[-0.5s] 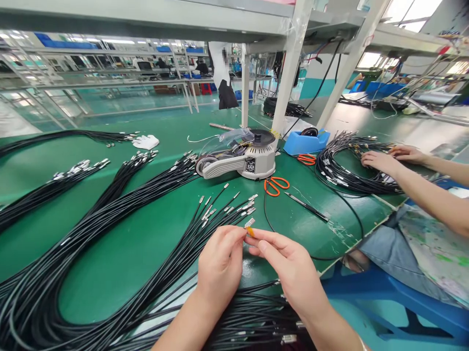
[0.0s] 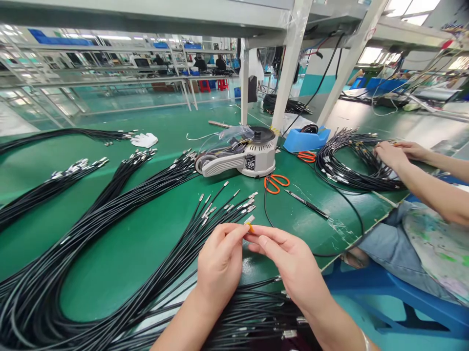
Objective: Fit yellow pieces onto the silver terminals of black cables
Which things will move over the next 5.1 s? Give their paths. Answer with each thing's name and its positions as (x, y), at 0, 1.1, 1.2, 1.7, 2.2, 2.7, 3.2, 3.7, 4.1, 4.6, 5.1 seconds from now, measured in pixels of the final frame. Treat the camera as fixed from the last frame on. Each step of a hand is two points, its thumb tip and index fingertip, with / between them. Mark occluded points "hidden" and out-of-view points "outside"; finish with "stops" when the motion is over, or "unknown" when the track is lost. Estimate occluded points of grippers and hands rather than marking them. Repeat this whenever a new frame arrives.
black cable with silver terminal: (246, 224) (246, 224) (246, 224) (247, 226) (240, 224) (245, 224) (244, 225) (248, 233) (250, 251) (256, 233) (257, 236)
small yellow tape piece: (251, 229) (248, 225) (248, 225) (247, 226) (241, 224) (245, 224) (244, 225) (248, 234) (251, 249) (260, 232) (260, 235)
left hand: (238, 236)/(251, 229) (242, 231)/(245, 233) (243, 231)/(246, 234) (244, 227)/(246, 237) (241, 227)/(243, 233) (242, 230)/(244, 236) (243, 228)/(244, 239) (249, 240)/(245, 261) (252, 252)/(246, 274) (253, 241)/(258, 240) (259, 243)/(265, 233)
right hand: (259, 235)/(249, 229) (251, 227)/(249, 229) (251, 227)/(249, 230) (252, 226)/(250, 229) (253, 225)/(253, 226) (249, 229)/(249, 233) (248, 228)/(248, 233) (251, 234)/(254, 238) (254, 244)/(253, 248) (268, 231)/(263, 228) (267, 235)/(262, 233)

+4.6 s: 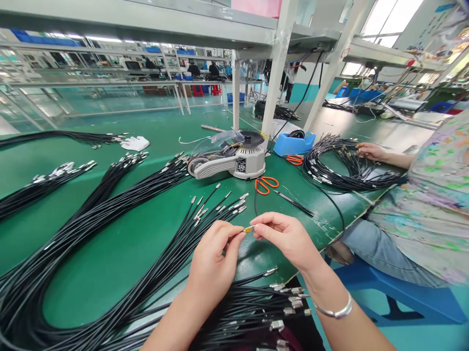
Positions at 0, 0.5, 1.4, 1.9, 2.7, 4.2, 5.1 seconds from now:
black cable with silver terminal: (245, 230) (246, 233) (244, 243) (254, 241) (262, 243) (277, 268) hidden
small yellow tape piece: (248, 229) (249, 232) (253, 238) (259, 239) (264, 242) hidden hidden
left hand: (242, 237)/(247, 237) (248, 239)/(254, 229) (237, 245)/(240, 246) (256, 244)/(256, 250) (263, 245)/(262, 252) (267, 259)/(269, 270) (258, 224)/(261, 218)
right hand: (255, 227)/(252, 225) (255, 231)/(250, 229) (259, 236)/(257, 238) (262, 238)/(263, 241) (269, 240)/(269, 246) (283, 269)/(288, 279) (262, 213)/(261, 218)

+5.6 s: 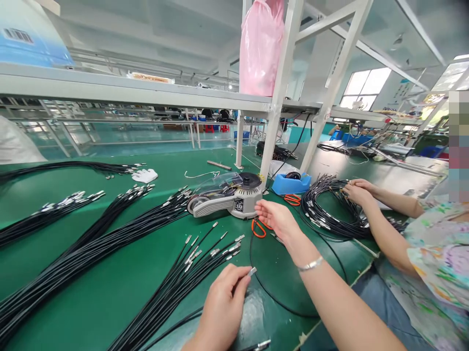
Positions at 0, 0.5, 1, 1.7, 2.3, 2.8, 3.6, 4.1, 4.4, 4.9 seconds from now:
black cable with silver terminal: (251, 272) (239, 262) (245, 263) (253, 274) (253, 273) (255, 272) (249, 267) (250, 269) stops
small yellow tape piece: hidden hidden (252, 265) (256, 277) (255, 275) (254, 274) stops
left hand: (248, 275)/(256, 274) (234, 272)/(243, 261) (239, 273)/(245, 268) (245, 286)/(256, 285) (244, 286)/(257, 283) (245, 287)/(257, 277) (243, 280)/(248, 271) (246, 279)/(249, 277) (246, 277)/(248, 284) (249, 276)/(249, 285)
right hand: (256, 202)/(255, 208) (237, 185)/(236, 187) (253, 258)/(251, 260) (255, 279)/(255, 287) (254, 278)/(257, 288) (254, 279)/(257, 288) (266, 275)/(259, 268) (255, 277)/(255, 282) stops

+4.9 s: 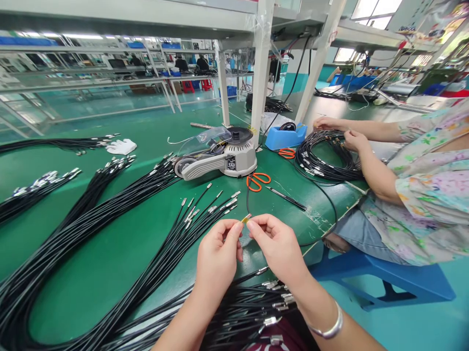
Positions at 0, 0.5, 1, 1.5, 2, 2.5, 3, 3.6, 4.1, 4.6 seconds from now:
black cable with silver terminal: (244, 220) (243, 222) (243, 223) (243, 223) (243, 227) (249, 248) (265, 235) (257, 241) stops
small yellow tape piece: (245, 220) (244, 221) (245, 222) (245, 222) (244, 227) (251, 246) (259, 240) (266, 235) (266, 234) (264, 237)
left hand: (241, 224)/(242, 231) (243, 224)/(243, 234) (242, 223)/(243, 233) (242, 225)/(242, 232) (245, 231)/(244, 244) (252, 251)/(248, 265) (269, 239)/(268, 251) (254, 248)/(252, 257) (258, 248)/(254, 257) (261, 248)/(258, 254)
right hand: (249, 224)/(248, 227) (248, 224)/(247, 227) (248, 225)/(246, 229) (248, 227)/(247, 231) (249, 228)/(248, 232) (257, 243)/(253, 245) (269, 236)/(267, 238) (270, 231)/(271, 235) (268, 229)/(272, 234) (270, 235)/(270, 239)

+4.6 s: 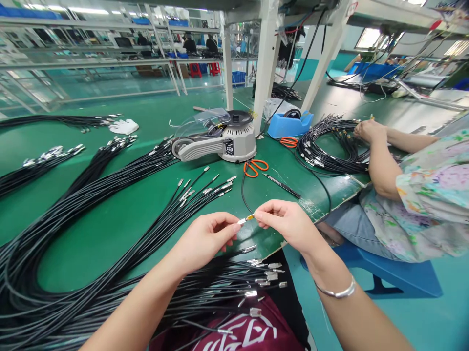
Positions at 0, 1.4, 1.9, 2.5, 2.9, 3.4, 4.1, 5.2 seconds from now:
black cable with silver terminal: (243, 221) (237, 221) (238, 222) (229, 212) (225, 210) (228, 215) (225, 217) (231, 221)
small yellow tape piece: (250, 217) (243, 221) (242, 221) (229, 212) (225, 211) (229, 215) (225, 217) (232, 220)
left hand: (245, 226)/(243, 233) (225, 227)/(236, 225) (231, 230)/(239, 218) (231, 216)/(232, 226) (227, 216)/(227, 226) (230, 219)/(228, 230) (228, 219)/(230, 230) (232, 226)/(238, 230)
right hand: (255, 215)/(256, 220) (254, 223)/(250, 222) (253, 224)/(248, 220) (239, 205)/(237, 208) (230, 215)/(229, 214) (228, 214)/(229, 218) (227, 216)/(227, 217) (239, 223)/(233, 221)

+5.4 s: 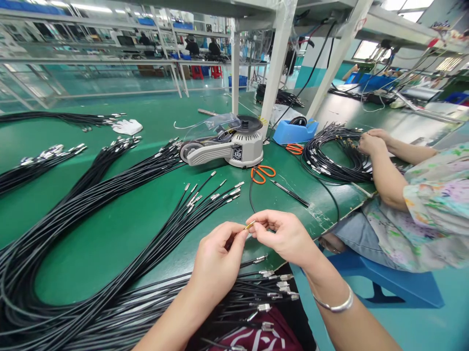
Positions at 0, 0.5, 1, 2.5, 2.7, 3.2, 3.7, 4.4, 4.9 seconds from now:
black cable with silver terminal: (246, 228) (246, 228) (246, 228) (242, 222) (240, 221) (235, 223) stops
small yellow tape piece: (249, 226) (248, 226) (249, 226) (243, 221) (240, 220) (235, 222) stops
left hand: (249, 234)/(253, 236) (247, 234)/(250, 237) (242, 235)/(248, 233) (243, 226)/(245, 233) (243, 225)/(244, 233) (242, 226)/(243, 234) (239, 223)/(240, 234) (238, 223)/(237, 239) (238, 224)/(234, 241)
right hand: (254, 229)/(246, 225) (253, 230)/(247, 227) (251, 230)/(250, 227) (247, 221)/(243, 218) (243, 219)/(240, 218) (237, 219)/(236, 220) (237, 216)/(235, 219) (237, 218)/(236, 220) (238, 221)/(238, 220)

